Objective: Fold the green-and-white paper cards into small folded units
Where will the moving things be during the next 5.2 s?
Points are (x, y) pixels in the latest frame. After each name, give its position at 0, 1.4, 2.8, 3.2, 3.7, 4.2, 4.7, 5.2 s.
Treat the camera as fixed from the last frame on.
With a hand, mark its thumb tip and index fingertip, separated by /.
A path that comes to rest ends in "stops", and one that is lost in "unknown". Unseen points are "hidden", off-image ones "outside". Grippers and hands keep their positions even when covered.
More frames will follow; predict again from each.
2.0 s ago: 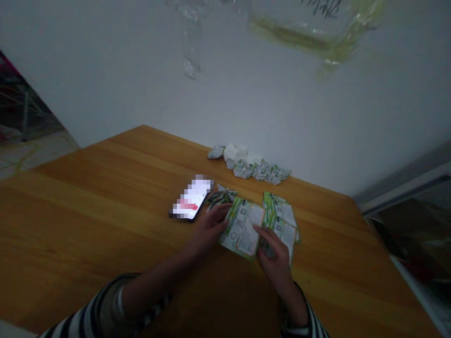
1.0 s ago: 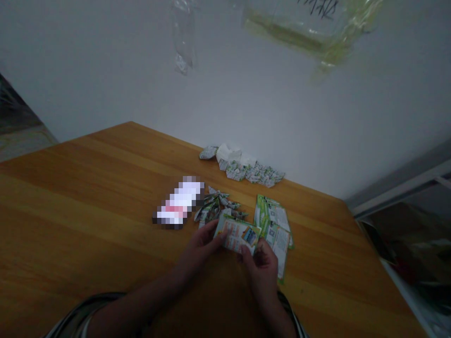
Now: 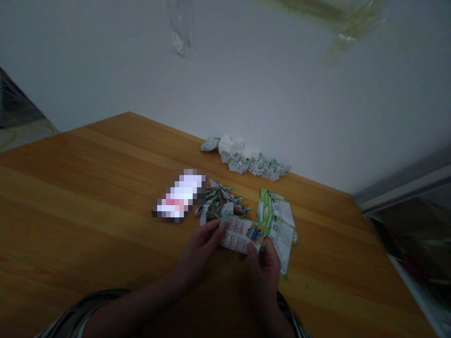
green-and-white printed paper card: (242, 235) (238, 236) (241, 246) (237, 235) (243, 229) (241, 232) (243, 230) (239, 241)
left hand: (231, 225)/(236, 227) (227, 229)/(232, 229) (238, 239)/(243, 240) (231, 229)/(236, 219) (232, 238)/(233, 241) (236, 231)/(224, 234) (237, 237)/(238, 233) (236, 237)/(228, 253)
right hand: (251, 244)/(252, 248) (258, 237)/(261, 251) (254, 243)/(250, 241) (251, 246)/(243, 240) (248, 245)/(247, 251) (248, 240)/(251, 252) (251, 237)/(253, 252) (244, 241)/(250, 228)

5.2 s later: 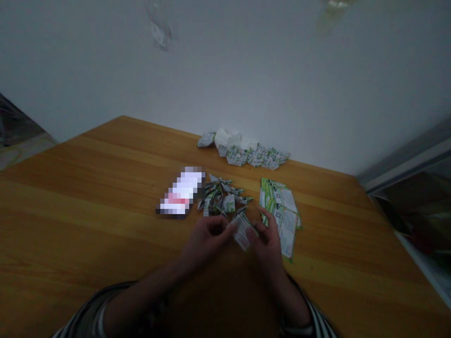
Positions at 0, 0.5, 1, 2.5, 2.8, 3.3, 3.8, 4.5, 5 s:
green-and-white printed paper card: (242, 230) (242, 240) (240, 235) (230, 252) (230, 252) (238, 223) (239, 225) (242, 232) (240, 232)
left hand: (238, 226)/(231, 242) (240, 227)/(240, 243) (236, 227)/(239, 234) (235, 230)/(236, 237) (235, 225)/(236, 231) (242, 231)/(236, 233) (240, 234)/(245, 230) (240, 230)/(243, 234) (239, 229)/(243, 229)
right hand: (246, 229)/(251, 217) (251, 227)/(245, 240) (249, 224)/(241, 228) (245, 249)/(240, 244) (242, 246)/(241, 248) (243, 233)/(243, 221) (247, 230)/(244, 220) (245, 230)/(252, 230) (244, 228)/(250, 231)

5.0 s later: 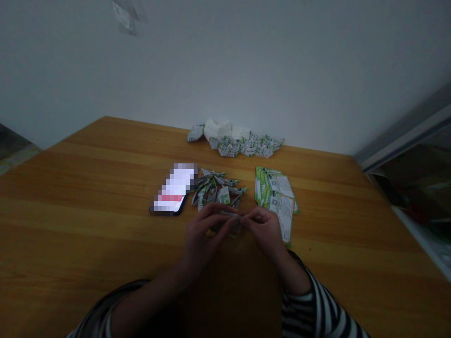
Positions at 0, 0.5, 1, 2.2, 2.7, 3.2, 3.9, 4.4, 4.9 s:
green-and-white printed paper card: (235, 223) (234, 226) (234, 224) (232, 227) (237, 225) (235, 233) (240, 215) stops
left hand: (233, 221)/(237, 221) (232, 217)/(235, 217) (231, 218)/(234, 217) (229, 220)/(233, 220) (231, 218)/(234, 217) (233, 221)/(234, 224) (226, 219)/(232, 219) (231, 216)/(231, 214) (231, 215)/(229, 207)
right hand: (238, 220)/(246, 221) (238, 218)/(241, 214) (238, 218)/(237, 219) (233, 224)/(232, 223) (229, 230)/(227, 231) (228, 231)/(229, 238) (248, 222)/(241, 216) (243, 218)/(244, 219) (242, 215)/(249, 214)

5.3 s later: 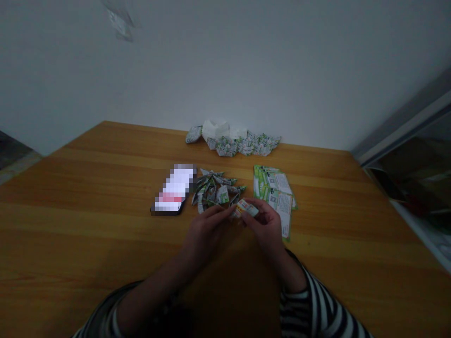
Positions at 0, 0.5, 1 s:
right hand: (241, 213)/(245, 202) (241, 216)/(243, 197) (240, 217)/(244, 191)

